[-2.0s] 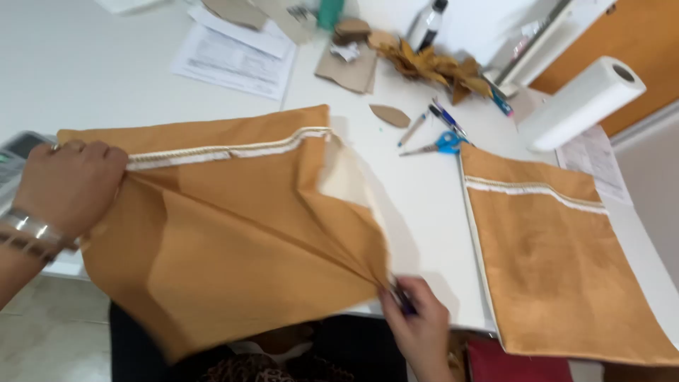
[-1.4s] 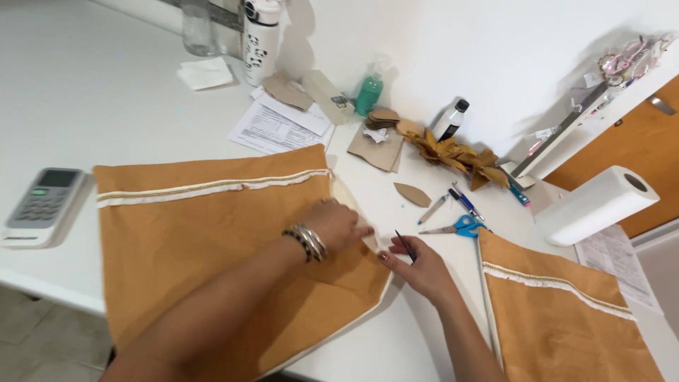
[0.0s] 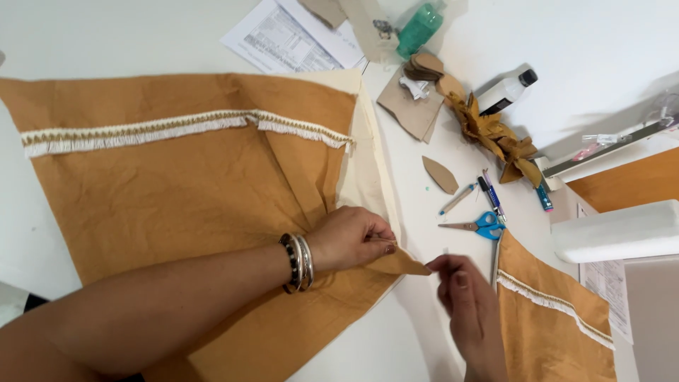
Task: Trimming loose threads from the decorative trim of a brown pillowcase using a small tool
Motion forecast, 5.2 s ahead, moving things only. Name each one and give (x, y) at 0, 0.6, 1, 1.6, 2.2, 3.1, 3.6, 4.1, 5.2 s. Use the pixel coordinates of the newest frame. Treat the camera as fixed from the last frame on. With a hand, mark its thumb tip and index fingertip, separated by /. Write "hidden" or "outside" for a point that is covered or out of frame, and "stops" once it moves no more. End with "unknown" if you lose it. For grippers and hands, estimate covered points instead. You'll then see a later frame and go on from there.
small dark blue thread snips: hidden (410, 265) (408, 265) (408, 265) (407, 264) (426, 257) (429, 244) (409, 266) (397, 263)
left hand: (392, 247)/(386, 251) (391, 252)/(386, 256) (390, 252)/(386, 256) (390, 253)/(388, 256) (390, 254)/(388, 257) (389, 259)/(369, 264) (394, 258)/(389, 255) (393, 253)/(390, 259) (390, 263)/(380, 260)
right hand: (462, 270)/(430, 271) (420, 265)/(403, 289) (417, 265)/(401, 290) (417, 264)/(402, 290) (416, 264)/(405, 291) (402, 253)/(405, 245) (413, 238)/(412, 241) (420, 271)/(403, 286) (404, 263)/(402, 286)

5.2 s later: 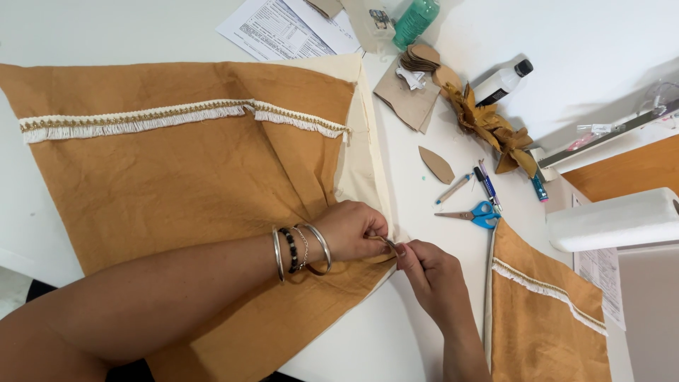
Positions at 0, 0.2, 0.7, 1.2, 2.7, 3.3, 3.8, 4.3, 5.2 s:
small dark blue thread snips: (394, 248) (389, 248) (425, 249) (430, 230) (404, 251) (402, 250) (404, 252) (415, 242) (423, 226)
right hand: (401, 248)/(399, 271) (396, 249)/(403, 271) (402, 242)/(404, 234) (409, 222)/(410, 223) (414, 254)/(402, 265) (412, 249)/(402, 270) (413, 250)/(406, 274) (390, 232)/(390, 223) (408, 221)/(407, 217)

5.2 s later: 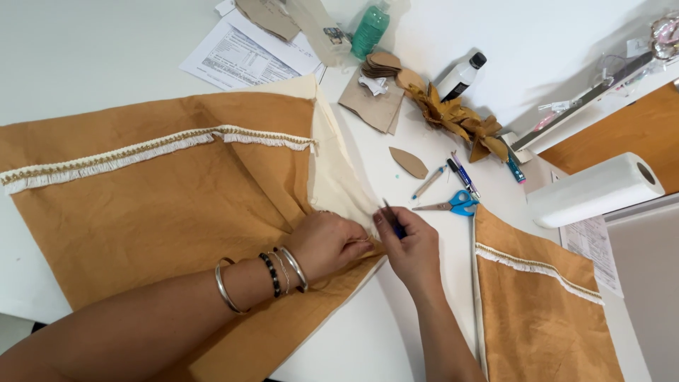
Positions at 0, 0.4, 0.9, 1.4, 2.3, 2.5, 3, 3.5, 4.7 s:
small dark blue thread snips: (394, 221) (401, 219) (382, 248) (380, 247) (375, 242) (406, 241) (387, 228) (400, 220) (379, 241)
right hand: (379, 218)/(379, 214) (384, 214)/(382, 213) (391, 253)/(382, 260) (386, 253)/(385, 263) (380, 245)/(374, 254) (385, 236)/(383, 221) (368, 228)/(369, 235) (386, 216)/(382, 219) (388, 248)/(379, 258)

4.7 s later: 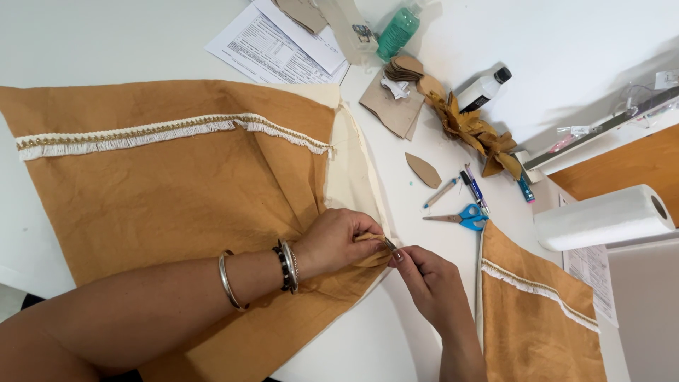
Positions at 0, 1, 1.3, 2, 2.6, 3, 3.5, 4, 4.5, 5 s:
small dark blue thread snips: (392, 247) (389, 245) (399, 240) (421, 228) (419, 246) (414, 248) (423, 246) (396, 252) stops
right hand: (400, 255)/(389, 264) (394, 244)/(400, 272) (407, 242)/(392, 255) (405, 223)/(403, 222) (395, 250)/(399, 245) (394, 253)/(396, 249) (407, 249)/(407, 247) (404, 260)/(393, 271) stops

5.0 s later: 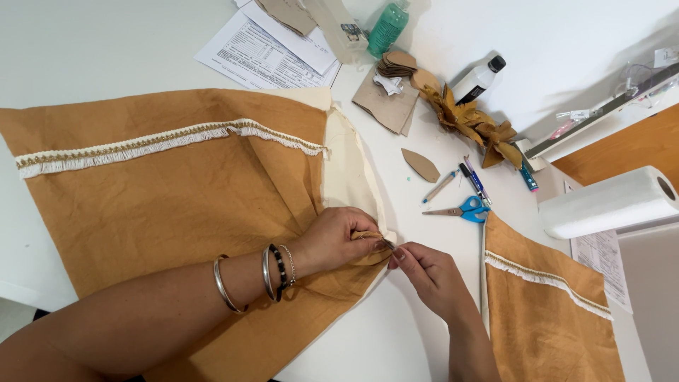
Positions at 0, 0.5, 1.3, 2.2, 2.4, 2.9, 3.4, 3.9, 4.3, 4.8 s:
brown pillowcase with white fringe trim: (198, 225) (197, 225) (198, 225) (197, 225) (198, 225) (205, 228) (217, 231) (216, 229) (215, 228) (221, 224)
small dark blue thread snips: (390, 248) (389, 245) (389, 244) (386, 243) (385, 242) (419, 231) (419, 232) (415, 243) (419, 233) (412, 240)
right hand: (400, 252)/(390, 269) (397, 247)/(395, 271) (397, 248)/(390, 268) (393, 243)/(386, 263) (395, 242)/(387, 263) (398, 225)/(398, 223) (399, 228)/(399, 226) (398, 239)/(397, 236) (397, 229)/(398, 229) (423, 243)/(405, 248)

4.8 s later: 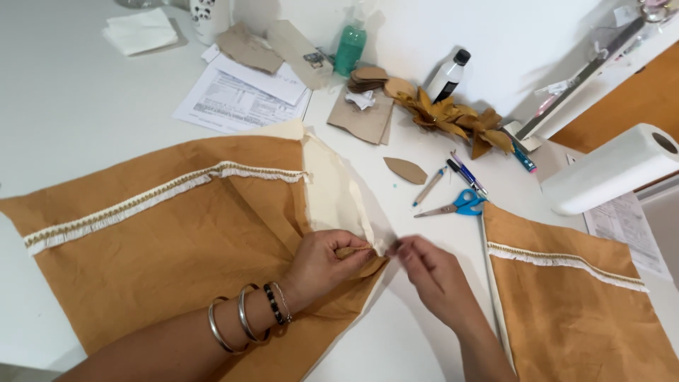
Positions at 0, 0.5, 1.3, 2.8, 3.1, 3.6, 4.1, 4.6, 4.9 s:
brown pillowcase with white fringe trim: (207, 265) (201, 265) (201, 265) (205, 270) (205, 271) (234, 278) (270, 294) (272, 329) (272, 317)
small dark blue thread snips: (394, 248) (380, 258) (380, 253) (410, 229) (417, 229) (427, 229) (467, 312) (441, 322) (422, 248)
left hand: (369, 252)/(370, 250) (370, 252)/(369, 250) (370, 251)/(374, 248) (377, 259)/(374, 262) (382, 263)/(373, 265) (359, 254)/(356, 239) (367, 186)/(382, 186) (139, 272)/(85, 283) (116, 254)/(99, 259)
right hand: (403, 249)/(389, 257) (388, 264)/(379, 273) (392, 253)/(385, 278) (393, 227)/(391, 228) (401, 226)/(400, 227) (412, 230)/(418, 225) (437, 317)/(433, 312) (417, 321)/(417, 294) (405, 245)/(403, 239)

